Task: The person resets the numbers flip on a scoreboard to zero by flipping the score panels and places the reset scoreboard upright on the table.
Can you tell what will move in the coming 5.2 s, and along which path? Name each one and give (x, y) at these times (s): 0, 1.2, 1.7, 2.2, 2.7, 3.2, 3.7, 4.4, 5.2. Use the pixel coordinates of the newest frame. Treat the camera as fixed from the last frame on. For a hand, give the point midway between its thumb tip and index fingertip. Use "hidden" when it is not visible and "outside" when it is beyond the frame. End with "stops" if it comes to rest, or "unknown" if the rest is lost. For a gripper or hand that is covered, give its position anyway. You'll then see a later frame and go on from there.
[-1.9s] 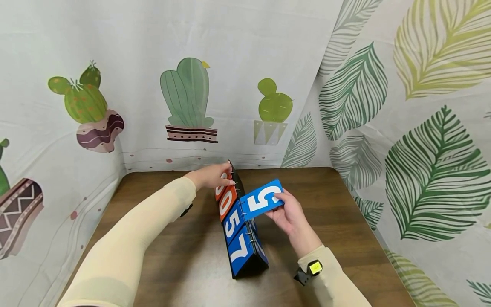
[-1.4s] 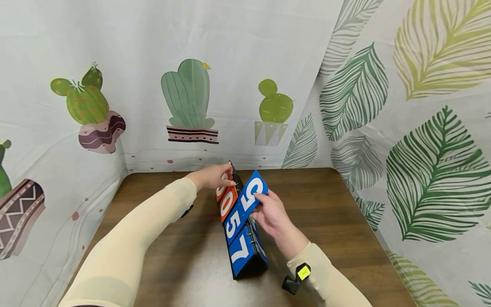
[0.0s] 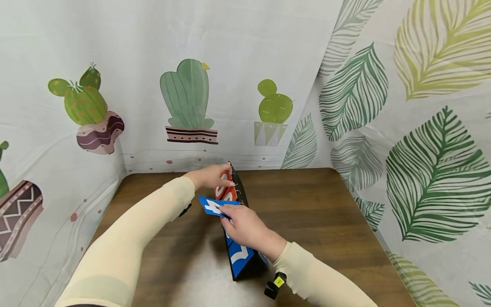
blue number card 5/4: (219, 207) (214, 221) (215, 220) (223, 222) (225, 221) (233, 226) stops
right hand: (214, 212) (220, 219) (225, 221) (226, 220) (229, 218) (231, 223) (224, 211) (247, 212) (251, 218)

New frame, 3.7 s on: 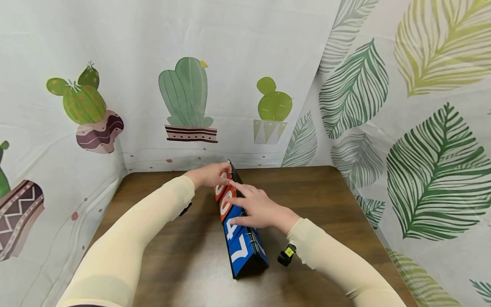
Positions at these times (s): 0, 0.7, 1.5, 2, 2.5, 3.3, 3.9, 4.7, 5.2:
blue number card 4/3: hidden (251, 223) (252, 222) (254, 221) (254, 222) (259, 215) (264, 203) (256, 194) (250, 193)
right hand: (224, 210) (247, 210) (250, 217) (255, 219) (254, 220) (261, 208) (272, 192) (257, 186) (245, 189)

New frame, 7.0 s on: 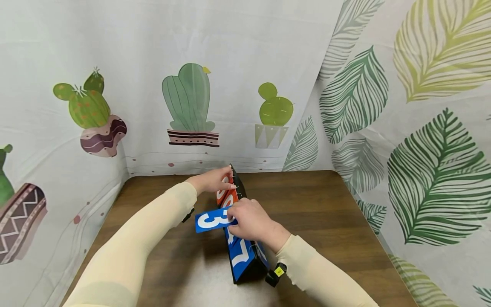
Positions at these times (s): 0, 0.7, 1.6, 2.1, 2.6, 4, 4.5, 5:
blue number card 4/3: (214, 220) (233, 230) stops
blue number card 3/2: hidden hidden (252, 226) (253, 225) (258, 225) (258, 226) (259, 224) (261, 216)
right hand: (224, 223) (231, 227) (245, 216) (248, 216) (257, 221) (258, 220) (259, 219) (265, 212)

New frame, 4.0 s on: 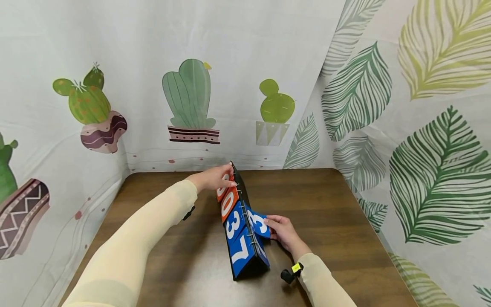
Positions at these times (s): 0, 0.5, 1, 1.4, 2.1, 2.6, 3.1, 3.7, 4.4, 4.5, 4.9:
blue number card 3/2: (259, 223) (259, 222) (262, 214) (264, 205) (262, 198) (251, 194) (249, 194) (231, 198) (217, 217) (217, 217) (223, 222)
right hand: (258, 218) (259, 217) (266, 209) (262, 206) (257, 202) (242, 199) (240, 203) (232, 205) (226, 219) stops

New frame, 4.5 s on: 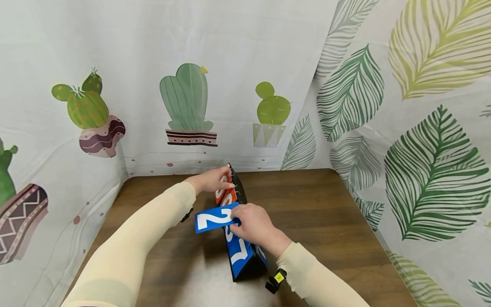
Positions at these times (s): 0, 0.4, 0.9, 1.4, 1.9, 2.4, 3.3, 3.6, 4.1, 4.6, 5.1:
blue number card 3/2: (216, 218) (222, 224) (228, 226) stops
blue number card 2/1: hidden hidden hidden (251, 222) (251, 222) (252, 224) (256, 222) (256, 222) (258, 214) (260, 205) (261, 201)
right hand: (225, 221) (227, 222) (229, 223) (243, 203) (250, 213) (247, 216) (252, 221) (254, 220) (261, 209) (262, 204) (255, 205)

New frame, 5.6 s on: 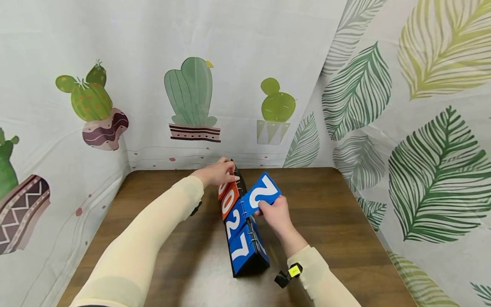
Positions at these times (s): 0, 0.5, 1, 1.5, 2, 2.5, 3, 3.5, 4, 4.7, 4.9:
blue number card 2/1: (261, 194) (241, 195) (223, 204) (226, 201) (224, 202) (219, 215) (227, 222) (234, 222) stops
right hand: (254, 200) (233, 199) (228, 210) (230, 207) (232, 209) (233, 214) (230, 219) (227, 216) (250, 205) (248, 212) (248, 212)

